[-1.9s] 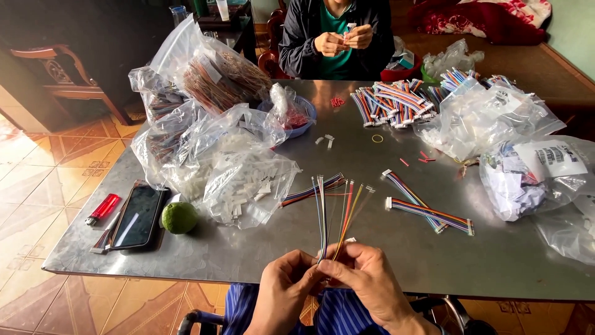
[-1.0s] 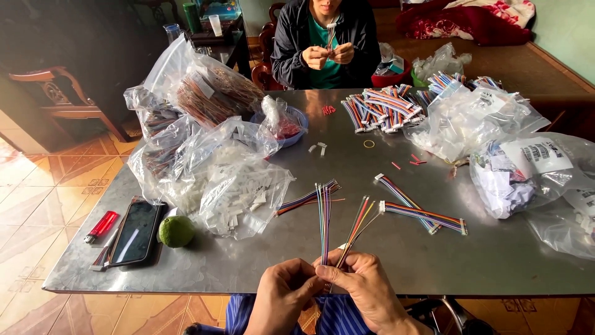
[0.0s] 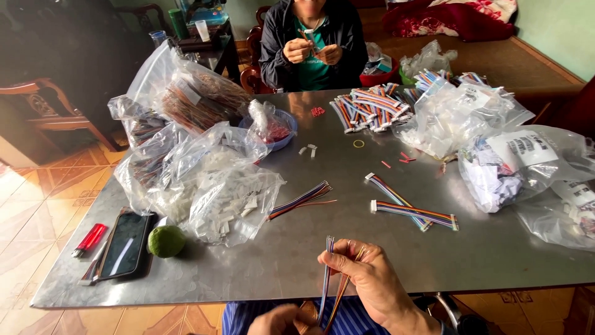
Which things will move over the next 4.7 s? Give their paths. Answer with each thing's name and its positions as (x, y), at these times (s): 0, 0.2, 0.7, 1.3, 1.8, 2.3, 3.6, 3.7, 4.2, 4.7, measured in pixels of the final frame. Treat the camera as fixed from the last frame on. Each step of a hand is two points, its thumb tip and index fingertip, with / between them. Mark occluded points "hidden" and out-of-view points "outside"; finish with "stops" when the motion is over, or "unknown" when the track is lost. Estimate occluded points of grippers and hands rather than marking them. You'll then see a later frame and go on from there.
multicolored wire bundle: (333, 287) (322, 311) (328, 318) (333, 322) (346, 298) (388, 295) (327, 263) (328, 263) (327, 263) (351, 287)
small white connector housing: (337, 249) (337, 249) (337, 249) (337, 249) (337, 249) (337, 249) (301, 258) stops
left hand: (320, 322)/(314, 317) (308, 285)/(306, 283) (311, 280)/(310, 286) (317, 282)/(311, 285) (320, 278)/(314, 289) (346, 263)/(341, 258) (297, 255)/(304, 249) (298, 256)/(305, 249) (298, 257)/(306, 250) (301, 266)/(306, 251)
right hand: (322, 257)/(324, 263) (304, 282)/(316, 293) (305, 289)/(320, 301) (308, 290)/(321, 301) (324, 292)/(345, 301) (360, 267)/(370, 280) (311, 264)/(315, 274) stops

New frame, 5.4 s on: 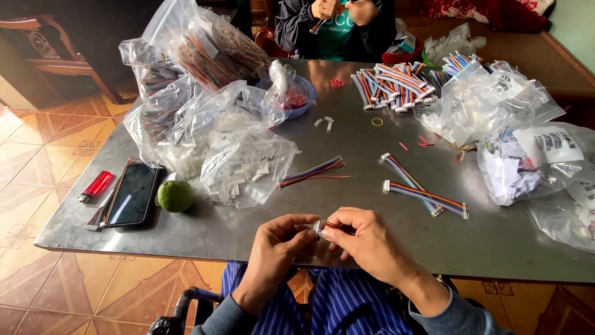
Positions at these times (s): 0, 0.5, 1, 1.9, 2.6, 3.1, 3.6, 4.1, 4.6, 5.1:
multicolored wire bundle: (346, 234) (342, 235) (341, 233) (335, 236) (331, 219) (335, 225) (336, 256) (336, 287) (355, 283) (364, 281)
small white connector housing: (321, 227) (317, 228) (317, 228) (321, 223) (319, 158) (332, 168) (337, 207) (330, 216) (324, 225) (317, 234)
left hand: (314, 230)/(321, 222) (313, 230)/(319, 219) (311, 230)/(318, 221) (316, 224)/(317, 236) (339, 251)/(335, 265) (339, 265)/(328, 274) (335, 294)/(324, 281) (332, 240)/(323, 247) (327, 234)/(323, 245) (317, 236)/(325, 228)
right hand: (322, 231)/(326, 244) (321, 236)/(328, 244) (322, 234)/(324, 245) (320, 233)/(327, 247) (331, 243)/(323, 240) (333, 241)/(336, 246) (342, 227)/(349, 239) (322, 253)/(343, 264) (328, 240)/(333, 252) (338, 236)/(335, 246)

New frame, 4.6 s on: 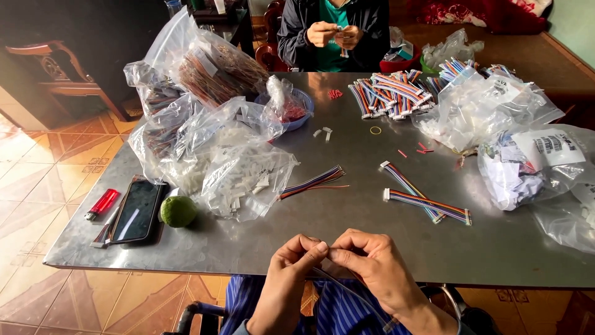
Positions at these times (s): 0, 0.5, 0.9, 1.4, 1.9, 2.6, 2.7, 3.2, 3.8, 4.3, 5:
multicolored wire bundle: (355, 294) (364, 292) (357, 290) (359, 290) (362, 291) (364, 292) (364, 292) (364, 282) (363, 281) (349, 269) (342, 267)
small white connector housing: (323, 236) (316, 246) (317, 248) (319, 250) (323, 249) (324, 247) (323, 247) (324, 246) (321, 245) (320, 246) hidden
left hand: (325, 245)/(322, 256) (316, 247)/(325, 239) (313, 243)/(318, 240) (317, 245)/(323, 245) (320, 249)/(326, 245) (321, 252)/(323, 243) (321, 250)/(323, 243) (321, 250)/(324, 241) (319, 249)/(322, 240) (317, 248)/(321, 240) (324, 245)/(326, 254)

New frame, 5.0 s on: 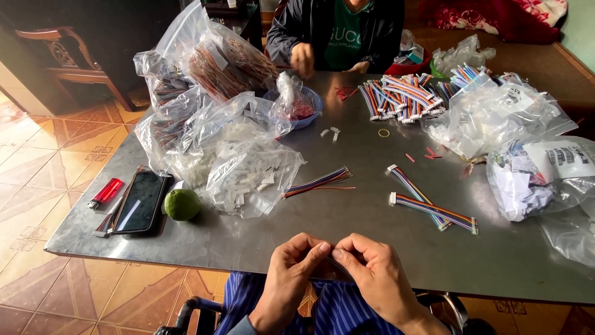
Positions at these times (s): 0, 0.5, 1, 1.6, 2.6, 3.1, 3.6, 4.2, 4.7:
multicolored wire bundle: (346, 270) (356, 277) (343, 276) (373, 255) (389, 172) (398, 184) stops
multicolored wire bundle: (317, 182) (317, 182) (317, 182) (317, 182) (313, 193) (325, 211) (327, 221) (337, 230) (349, 233)
small white connector housing: hidden hidden (317, 237) (348, 214) (372, 162) (367, 158) (367, 158) (367, 158) hidden
rainbow cable with white connectors: (418, 196) (418, 196) (418, 196) (418, 196) (387, 165) (390, 173) stops
rainbow cable with white connectors: (433, 210) (433, 210) (433, 210) (433, 210) (385, 173) (395, 180) stops
left hand: (328, 246)/(330, 256) (322, 233)/(312, 252) (316, 227)/(308, 250) (317, 220)/(315, 227) (283, 207)/(289, 211) (331, 249)/(332, 243) (327, 261)/(321, 242) (332, 261)/(317, 231) (332, 268)/(321, 235)
right hand: (334, 253)/(333, 265) (331, 254)/(336, 267) (327, 260)/(336, 271) (364, 241)/(370, 254) (386, 180)/(386, 176) (345, 222)/(334, 231) (327, 254)/(329, 261) (324, 257)/(324, 251) (325, 258)/(324, 259)

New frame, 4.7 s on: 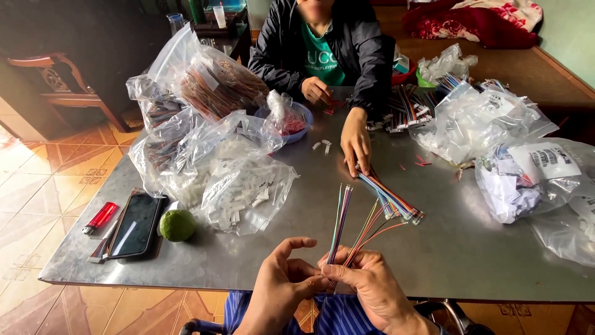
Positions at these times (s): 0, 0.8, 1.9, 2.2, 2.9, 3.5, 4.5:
multicolored wire bundle: (344, 244) (351, 277) (370, 270) (370, 273) (350, 251) (345, 256) (356, 261)
small white connector housing: hidden hidden hidden hidden (310, 245) (317, 248) (322, 251)
left hand: (329, 280)/(317, 247) (338, 295)/(326, 269) (304, 224)/(303, 225) (257, 199)/(252, 205) (314, 246)/(316, 247) (314, 246)/(321, 239) (318, 258)/(323, 243)
right hand: (321, 270)/(321, 272) (340, 250)/(350, 258) (347, 248)/(352, 256) (347, 250)/(355, 261) (338, 252)/(342, 263) (330, 255)/(333, 267) (332, 260)/(340, 270)

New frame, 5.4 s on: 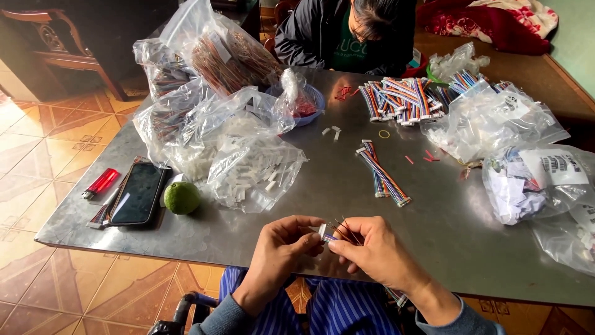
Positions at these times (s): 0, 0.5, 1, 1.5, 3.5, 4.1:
multicolored wire bundle: (351, 244) (349, 243) (347, 239) (338, 242) (343, 261) (337, 283)
small white connector housing: (323, 231) (323, 234) (324, 228) (325, 229) (343, 215) hidden
left hand: (319, 234)/(325, 226) (319, 236)/(327, 230) (320, 230)/(326, 234) (324, 230)/(326, 243) (344, 301)/(336, 290) (335, 244)/(328, 246)
right hand: (329, 244)/(338, 253) (330, 242)/(332, 253) (330, 238)/(330, 249) (326, 237)/(323, 247) (349, 231)/(351, 238) (329, 251)/(339, 266)

